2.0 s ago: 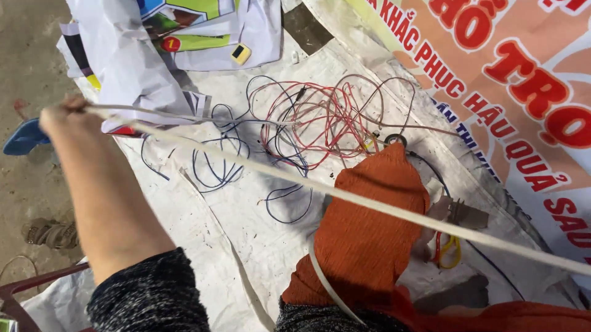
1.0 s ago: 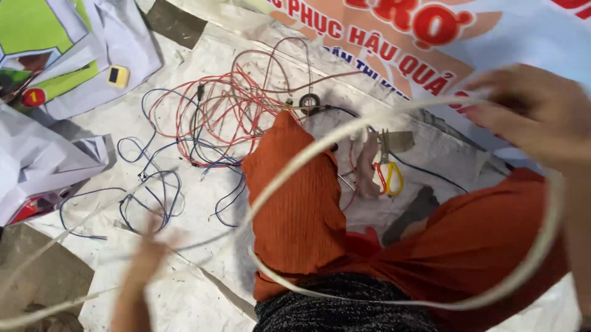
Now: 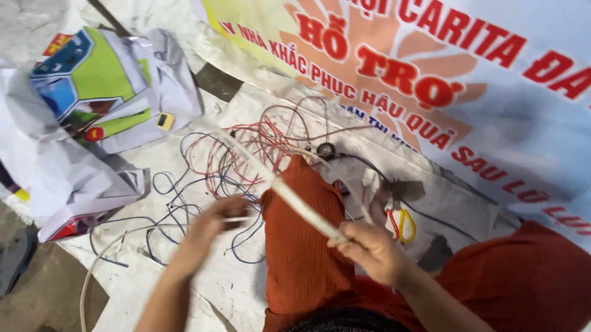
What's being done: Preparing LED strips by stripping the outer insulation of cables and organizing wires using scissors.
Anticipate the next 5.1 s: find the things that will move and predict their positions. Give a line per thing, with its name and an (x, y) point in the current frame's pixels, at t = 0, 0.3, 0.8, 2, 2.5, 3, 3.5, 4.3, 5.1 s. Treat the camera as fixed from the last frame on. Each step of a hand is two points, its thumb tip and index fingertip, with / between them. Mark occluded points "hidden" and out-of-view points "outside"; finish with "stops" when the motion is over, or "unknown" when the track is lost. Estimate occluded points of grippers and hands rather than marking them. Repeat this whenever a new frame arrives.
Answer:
long white cable: (295, 203) (277, 174) (310, 148) (342, 141) (330, 159) (327, 162) (310, 159) (250, 153) (242, 154)
left hand: (202, 217)/(229, 192) (245, 94)/(260, 86) (306, 76)/(321, 68) (334, 154)/(339, 152) (329, 167)/(326, 160) (323, 166)/(314, 169) (274, 141)/(301, 156) (211, 116)/(220, 138) (200, 118)/(216, 127)
right hand: (344, 249)/(333, 245) (355, 262)/(351, 262) (378, 198)/(376, 186) (370, 113)/(353, 116) (358, 140)/(347, 143) (356, 139)/(340, 152) (343, 169)/(342, 166) (322, 214)/(308, 203) (387, 218)/(402, 210)

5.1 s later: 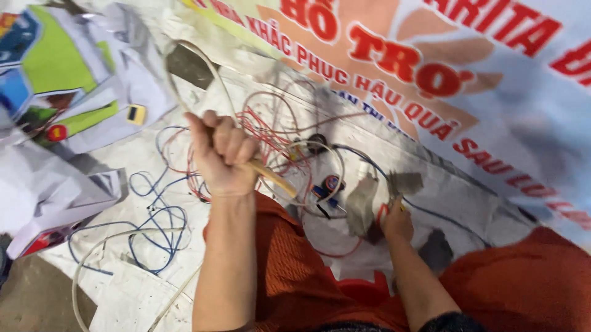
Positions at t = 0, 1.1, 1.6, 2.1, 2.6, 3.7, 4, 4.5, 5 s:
long white cable: (235, 155) (237, 141) (242, 139) (256, 144) (254, 146) (242, 146) stops
scissors with red and yellow handles: (392, 203) (330, 190) (351, 189) (340, 187) stops
left hand: (186, 118)/(204, 128) (190, 105)/(204, 116) (206, 109)/(215, 118) (222, 111)/(236, 117) (217, 111)/(233, 117) (203, 115)/(219, 123) stops
right hand: (385, 206)/(400, 198) (336, 268)/(326, 173) (350, 250)/(337, 172) (333, 243)/(336, 172) (333, 236)/(336, 169) (343, 221)/(337, 172) (334, 241)/(335, 171) stops

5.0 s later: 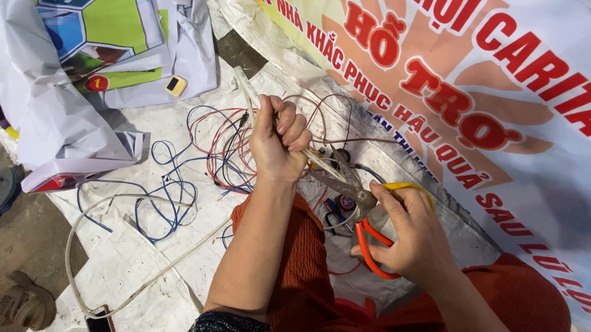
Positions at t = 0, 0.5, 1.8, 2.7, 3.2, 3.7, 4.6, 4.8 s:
long white cable: (291, 140) (290, 140) (305, 125) (315, 120) (315, 120) (323, 120) (362, 155) (360, 155)
scissors with red and yellow handles: (369, 203) (369, 203) (382, 206) (391, 198) (391, 199) (396, 196) (417, 192) (424, 183)
left hand: (261, 98)/(275, 109) (260, 97)/(274, 109) (274, 94)/(305, 86) (324, 130)/(323, 101) (324, 123)/(324, 102) (312, 126)/(298, 88) (372, 165)/(369, 161) (367, 162)/(359, 172)
right hand: (349, 253)/(372, 186) (350, 254)/(371, 187) (378, 236)/(377, 194) (388, 231)/(389, 189) (387, 231)/(386, 189) (392, 225)/(389, 186) (388, 253)/(418, 168) (381, 229)/(435, 164)

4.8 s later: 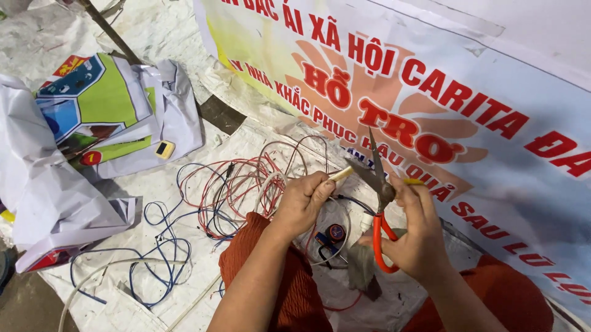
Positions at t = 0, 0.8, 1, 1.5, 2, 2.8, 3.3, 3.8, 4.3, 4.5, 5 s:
long white cable: (328, 181) (311, 186) (309, 186) (312, 188) (325, 188) (325, 194) (319, 195) (326, 197) (331, 199) (329, 198) (337, 201)
scissors with red and yellow handles: (386, 196) (383, 198) (382, 198) (381, 197) (378, 195) (380, 202) (372, 205) (390, 202) (380, 200) stops
left hand: (333, 186)/(330, 195) (330, 187)/(329, 211) (330, 187)/(327, 211) (328, 187)/(326, 210) (332, 184)/(330, 209) (334, 190)/(328, 216) (326, 193)/(316, 215) (323, 193)/(316, 216) (331, 191)/(332, 214) (331, 189)/(332, 213) (337, 190)/(341, 215)
right hand: (359, 244)/(390, 179) (377, 220)/(387, 182) (380, 219)/(388, 184) (382, 216)/(384, 183) (378, 210)/(381, 183) (376, 217)/(379, 181) (373, 223)/(370, 190) (371, 241)/(384, 174) (358, 224)/(380, 176) (362, 223)/(379, 177) (369, 212)/(382, 177)

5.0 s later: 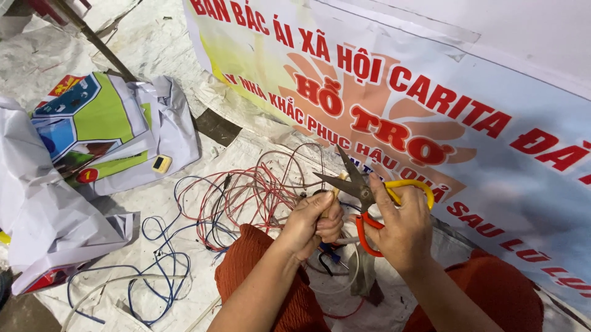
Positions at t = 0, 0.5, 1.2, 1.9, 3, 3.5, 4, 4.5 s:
long white cable: (328, 203) (329, 203) (328, 202) (330, 203) (331, 204) (328, 204) (326, 206) (346, 213)
scissors with red and yellow handles: (369, 196) (373, 193) (371, 196) (372, 192) (372, 194) (370, 197) (387, 197) (402, 181)
left hand: (327, 191)/(332, 216) (326, 191)/(329, 216) (322, 192)/(321, 216) (326, 193)/(327, 215) (329, 196)/(333, 218) (324, 195)/(327, 218) (324, 196)/(323, 222) (342, 205)/(328, 234)
right hand: (359, 212)/(368, 177) (363, 212)/(375, 168) (363, 209)/(368, 177) (360, 209)/(374, 168) (358, 212)/(372, 171) (353, 207)/(363, 179) (374, 218)/(370, 185) (379, 206)/(379, 169)

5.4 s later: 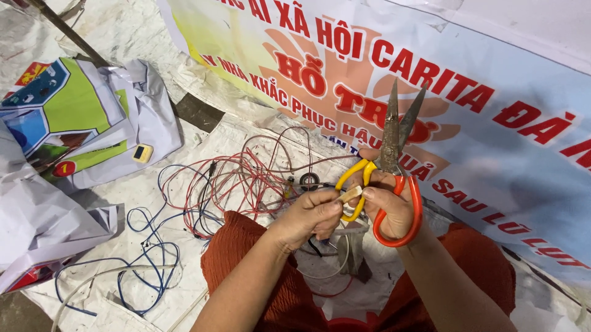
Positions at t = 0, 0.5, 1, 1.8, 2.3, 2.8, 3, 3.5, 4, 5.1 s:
long white cable: (342, 198) (291, 176) (296, 184) (297, 186) (298, 188) (298, 188) (298, 188) (299, 190) (299, 193) (304, 189)
scissors with red and yellow handles: (390, 161) (372, 184) (371, 196) (368, 197) (368, 197) (369, 197) (368, 198) (368, 201) stops
left hand: (338, 200)/(333, 214) (306, 183)/(307, 178) (307, 193)/(310, 183) (308, 196)/(308, 185) (307, 197)/(310, 188) (307, 196)/(310, 189) (307, 196)/(310, 189) (308, 200)/(311, 192) (306, 204)/(310, 196) (309, 193)/(311, 193)
right hand: (368, 194)/(359, 178) (353, 212)/(365, 158) (378, 215)/(368, 172) (364, 233)/(364, 174) (364, 224)/(362, 173) (365, 225)/(364, 174) (362, 231)/(362, 175) (367, 228)/(361, 178) (364, 236)/(358, 189) (363, 224)/(361, 183)

